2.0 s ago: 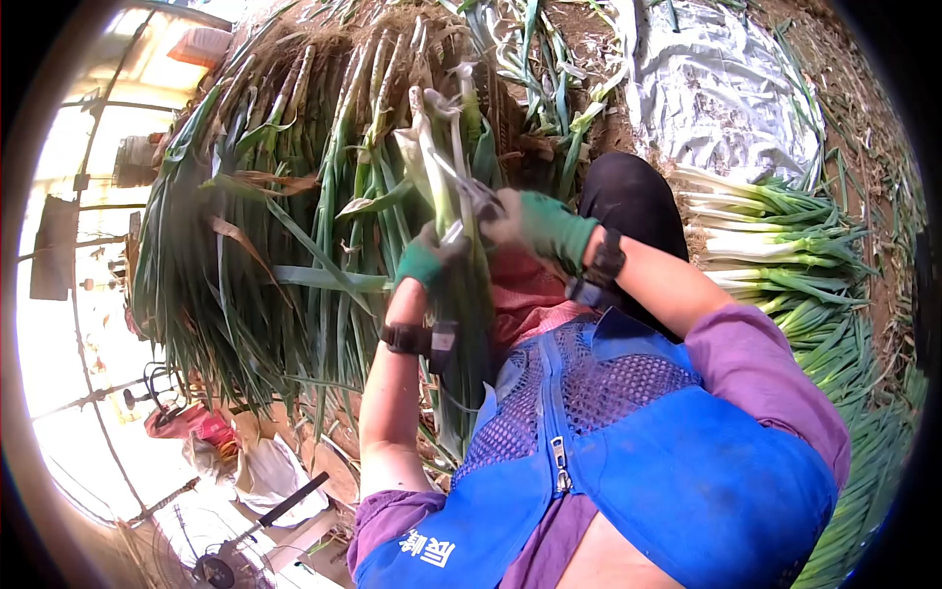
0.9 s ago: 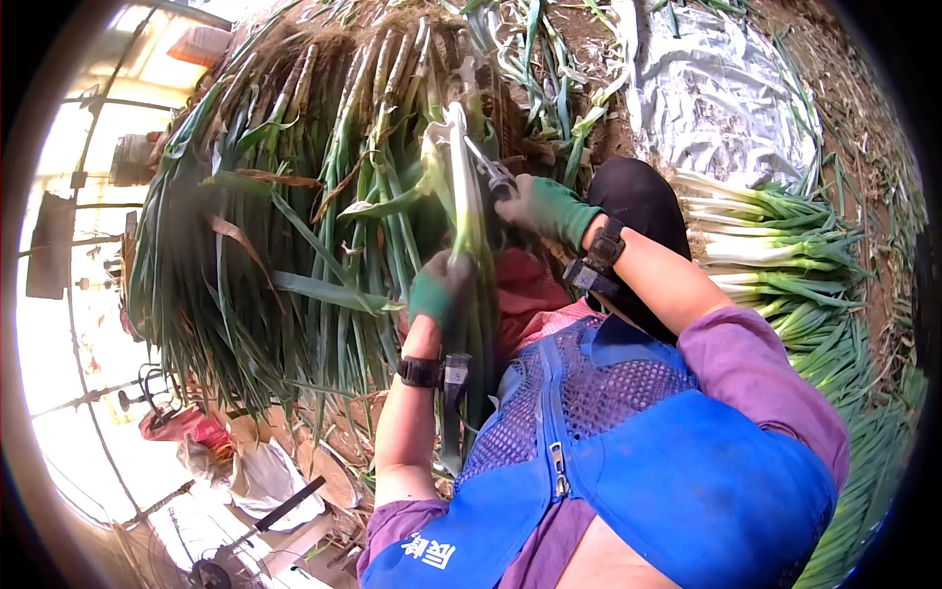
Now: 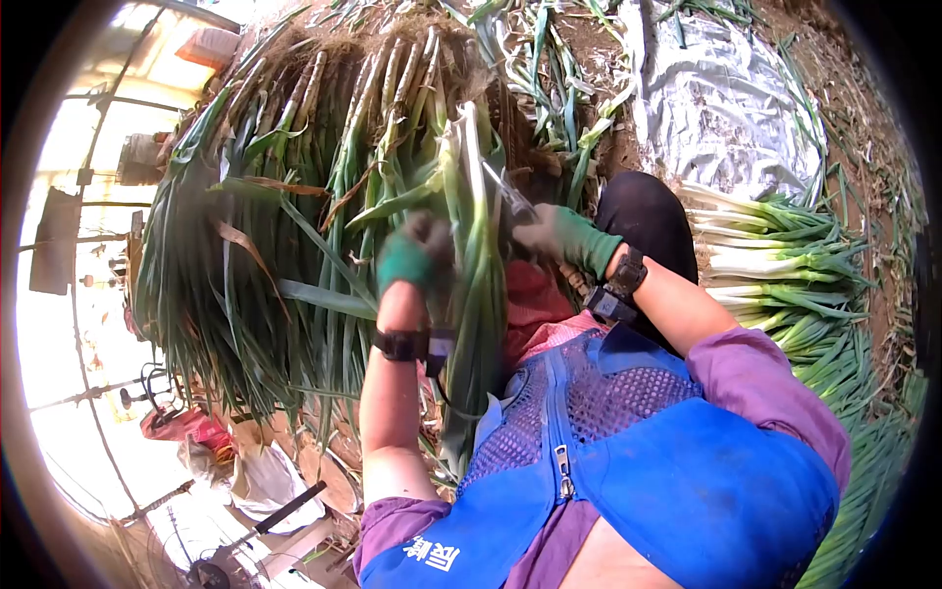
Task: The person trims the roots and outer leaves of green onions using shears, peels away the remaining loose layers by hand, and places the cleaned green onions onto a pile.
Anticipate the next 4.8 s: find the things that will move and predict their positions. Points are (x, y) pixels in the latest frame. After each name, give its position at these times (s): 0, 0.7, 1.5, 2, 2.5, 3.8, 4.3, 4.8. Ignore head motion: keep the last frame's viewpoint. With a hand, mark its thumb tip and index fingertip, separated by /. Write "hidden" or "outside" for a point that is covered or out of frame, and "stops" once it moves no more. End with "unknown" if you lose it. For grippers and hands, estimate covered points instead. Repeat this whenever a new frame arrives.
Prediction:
metal shears: (512, 199) (511, 208) (498, 225) (516, 214) (497, 227) (501, 275) (518, 224) (512, 258)
single green onion: (386, 199) (395, 201) (433, 200) (445, 206) (424, 221) (378, 226) (435, 215) (435, 217)
left hand: (444, 226)/(431, 221) (424, 217)/(417, 214) (434, 207)/(430, 217) (452, 223)/(444, 218) (431, 243)/(425, 246) (399, 247)/(405, 246) (448, 225)/(420, 224) (453, 240)/(425, 209)
right hand: (518, 233)/(531, 234) (517, 241)/(530, 231) (513, 262)/(521, 256) (521, 248)/(535, 248) (503, 259)/(520, 256) (526, 311)/(537, 294) (527, 261)/(536, 257) (529, 297)/(547, 280)

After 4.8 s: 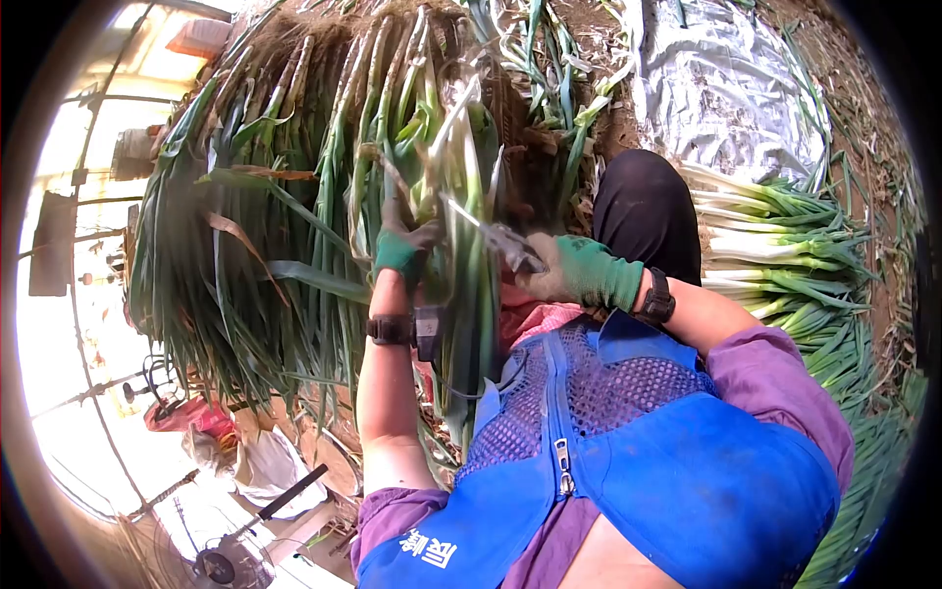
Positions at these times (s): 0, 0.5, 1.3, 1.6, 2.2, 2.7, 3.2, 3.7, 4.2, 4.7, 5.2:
metal shears: (500, 240) (489, 247) (499, 211) (506, 201) (519, 188) (494, 236) (488, 246) (476, 157) (465, 136) (474, 150) (467, 160)
single green onion: (422, 199) (428, 212) (418, 218) (436, 237) (441, 239) (441, 239) hidden hidden hidden hidden hidden
single green onion: hidden hidden hidden (388, 179) (377, 161) (416, 210) (417, 217) (433, 243) (437, 247) (438, 255) (445, 270)
left hand: (441, 222)/(413, 191) (436, 230)/(402, 199) (430, 242)/(412, 217) (451, 262)/(429, 246) (378, 188)/(365, 176) (419, 233)/(422, 228) (423, 236)/(420, 232) (442, 263)/(429, 256) (440, 279)/(431, 267) (440, 289)/(434, 277) (439, 307)/(436, 311)
right hand: (518, 280)/(538, 262) (506, 281)/(526, 259) (513, 246)/(533, 230) (512, 232)/(532, 220) (520, 220)/(533, 210) (509, 273)/(525, 257) (498, 284)/(518, 268) (482, 186)/(496, 188) (474, 162)/(491, 169) (479, 173)/(502, 177) (475, 185)/(492, 185)

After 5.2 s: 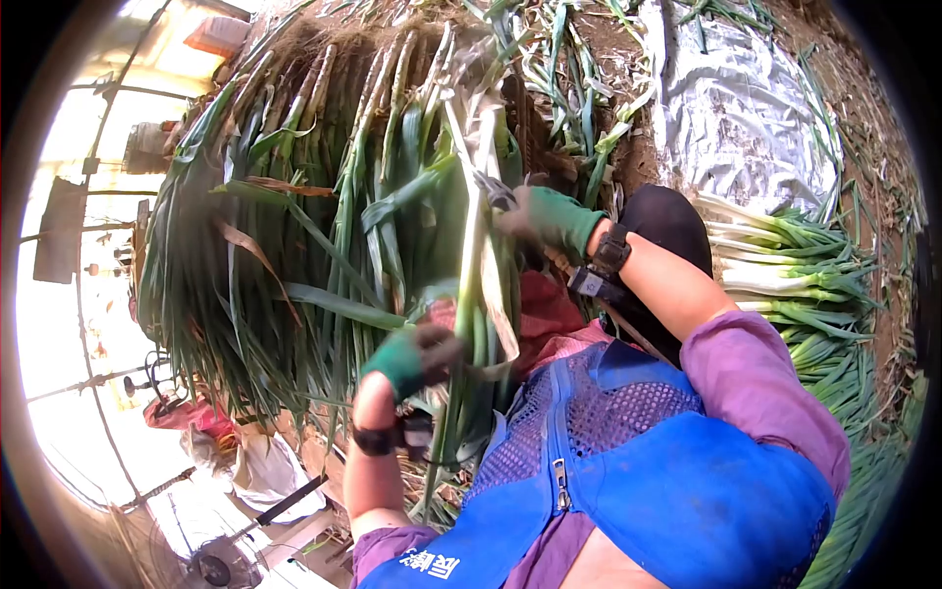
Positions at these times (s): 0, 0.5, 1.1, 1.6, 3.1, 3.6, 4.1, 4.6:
metal shears: (495, 191) (518, 184) (503, 246) (484, 196) (498, 206) (502, 203) (505, 236) (517, 260)
single green onion: (467, 302) (459, 270) (459, 270) hidden hidden hidden hidden hidden
single green onion: (350, 184) (357, 176) (424, 234) (442, 246) (453, 254) (453, 254) hidden hidden
single green onion: hidden hidden hidden (351, 177) (346, 171) (348, 186) (401, 201) (454, 207)
left hand: (463, 342)/(457, 343) (360, 200)/(340, 184) (439, 256)/(423, 253) (457, 279)/(425, 274) (345, 173)/(333, 175) (358, 223)/(339, 216) (419, 219)/(397, 213) (458, 223)/(446, 225)
right hand: (502, 218)/(517, 217) (516, 215)/(536, 207) (508, 279)/(528, 269) (489, 224)/(509, 224) (500, 231)/(520, 228) (507, 232)/(527, 218) (514, 273)/(528, 262) (531, 295)/(551, 280)

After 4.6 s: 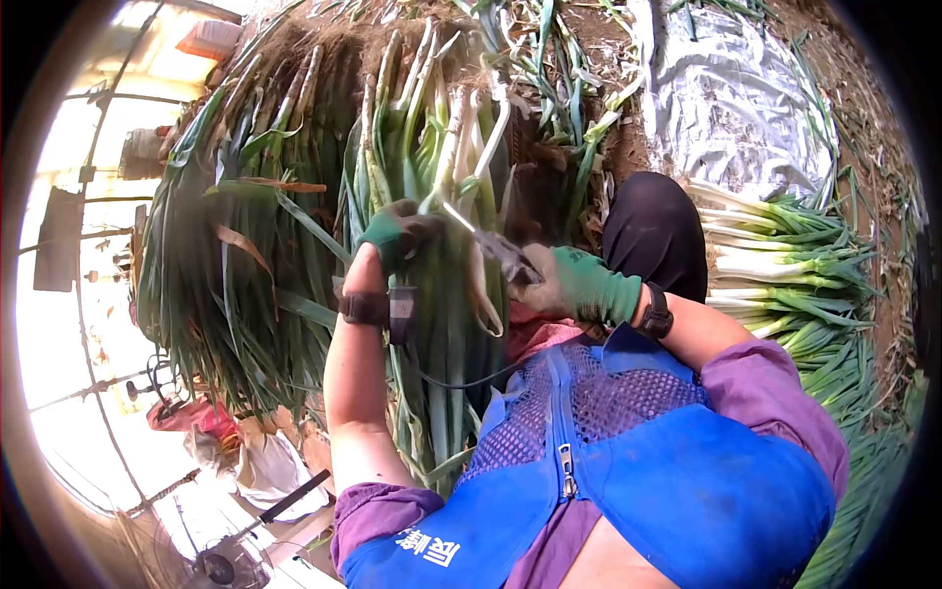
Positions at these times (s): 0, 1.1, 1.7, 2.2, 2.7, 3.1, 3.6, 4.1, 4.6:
metal shears: (499, 249) (471, 246) (441, 162) (434, 146) (496, 176) hidden hidden hidden hidden
bunch of green onions: (471, 262) (471, 262) (471, 262) (471, 262) (471, 262) (465, 239) (438, 249) (461, 238) (453, 243)
single green onion: (434, 199) (409, 210) (405, 196) (405, 215) (318, 210) (452, 203) hidden hidden hidden
left hand: (441, 215)/(431, 217) (398, 218)/(402, 216) (431, 200)/(402, 185) (422, 229)/(422, 216) (337, 210)/(335, 203) (468, 212)/(442, 198) (395, 209)/(407, 214) (448, 206)/(464, 206) (397, 210)/(416, 205)
right hand: (513, 283)/(534, 268) (482, 275)/(506, 264) (453, 183)/(471, 192) (443, 171)/(462, 180) (495, 203)/(510, 205) (498, 205)/(498, 197) (485, 195)/(472, 197) (476, 218)/(473, 211) (493, 177)/(489, 189)

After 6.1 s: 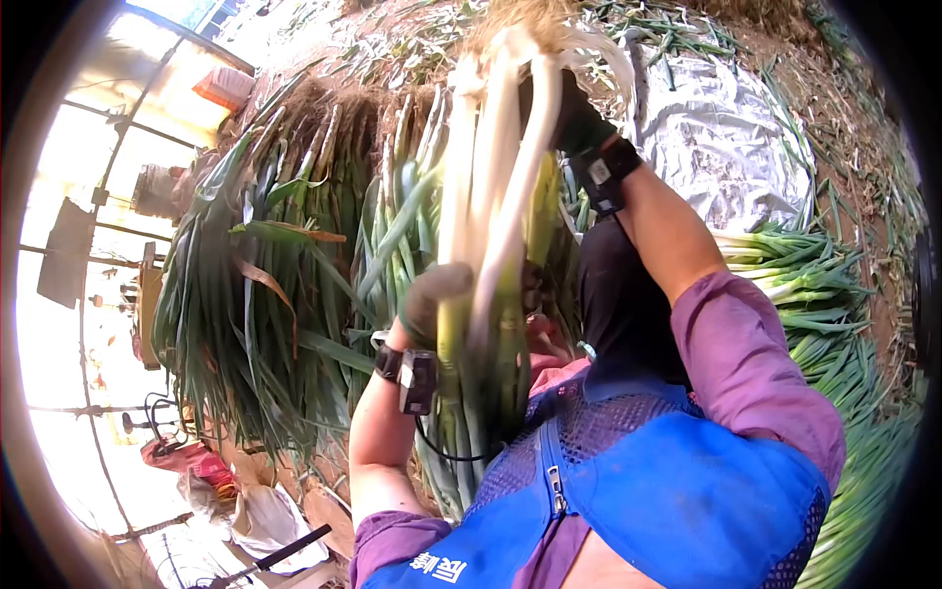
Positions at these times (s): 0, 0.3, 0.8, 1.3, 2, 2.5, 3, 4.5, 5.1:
bunch of green onions: (478, 287) (452, 288) (485, 312) (437, 316) (468, 316) (492, 318) (514, 327) outside (254, 563)
loose onion skins and leaves: (589, 52) (621, 50) (663, 50) (704, 69) (637, 126) (630, 113) (513, 98) hidden hidden
dry brown onion leaf: hidden hidden hidden hidden hidden hidden hidden (266, 464) (266, 384)
left hand: (464, 274)/(518, 249) (431, 273)/(488, 245) (459, 310)/(497, 278) (444, 323)/(461, 325) (481, 315)/(491, 317) (514, 324)/(509, 311) (542, 350)/(538, 316) unknown
right hand: (493, 119)/(492, 100) (563, 164)/(549, 107) (505, 124)/(508, 95) (721, 44)/(721, 50) (630, 64)/(625, 70) (623, 69)/(606, 64) (551, 91)/(549, 87) (296, 435)/(281, 430) (293, 308)/(283, 306)

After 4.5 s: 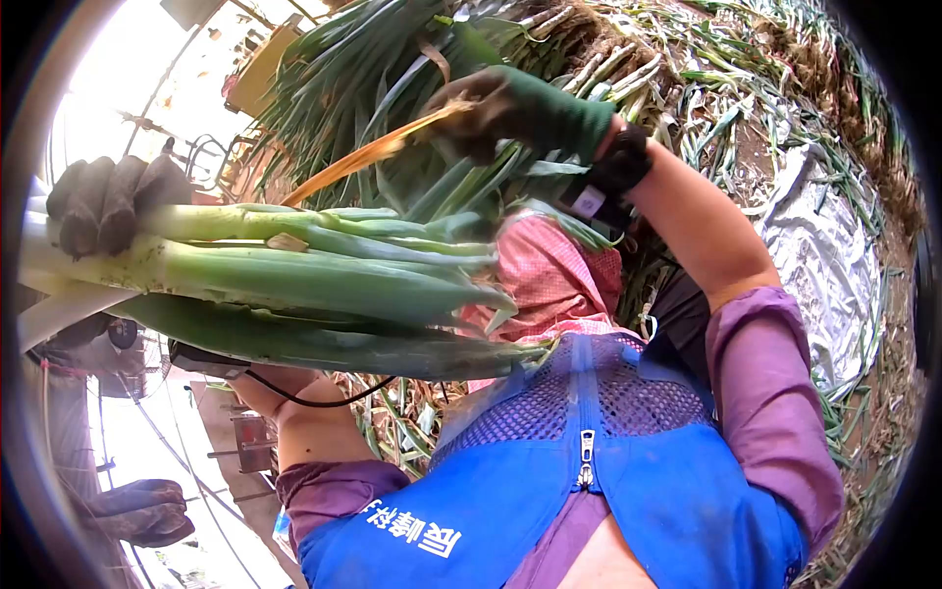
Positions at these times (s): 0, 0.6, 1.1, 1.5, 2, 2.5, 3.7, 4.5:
bunch of green onions: (258, 280) (243, 247) (264, 154) (300, 114) (275, 130) (310, 97) (318, 104) (351, 113)
dry brown onion leaf: (375, 150) (424, 106) hidden hidden hidden hidden hidden hidden
left hand: (67, 238)/(71, 230) (84, 227)/(99, 167) (109, 117)/(122, 118) (129, 36)/(138, 35) (102, 134)/(118, 126) (165, 26)/(175, 38) (149, 61)/(165, 59) (160, 85)/(201, 55)
right hand: (443, 141)/(421, 135) (523, 65)/(504, 63) (606, 116)/(598, 107) (465, 231)/(456, 217) (635, 112)/(636, 109) (390, 281)/(382, 259) (465, 106)/(450, 92) (527, 112)/(507, 115)

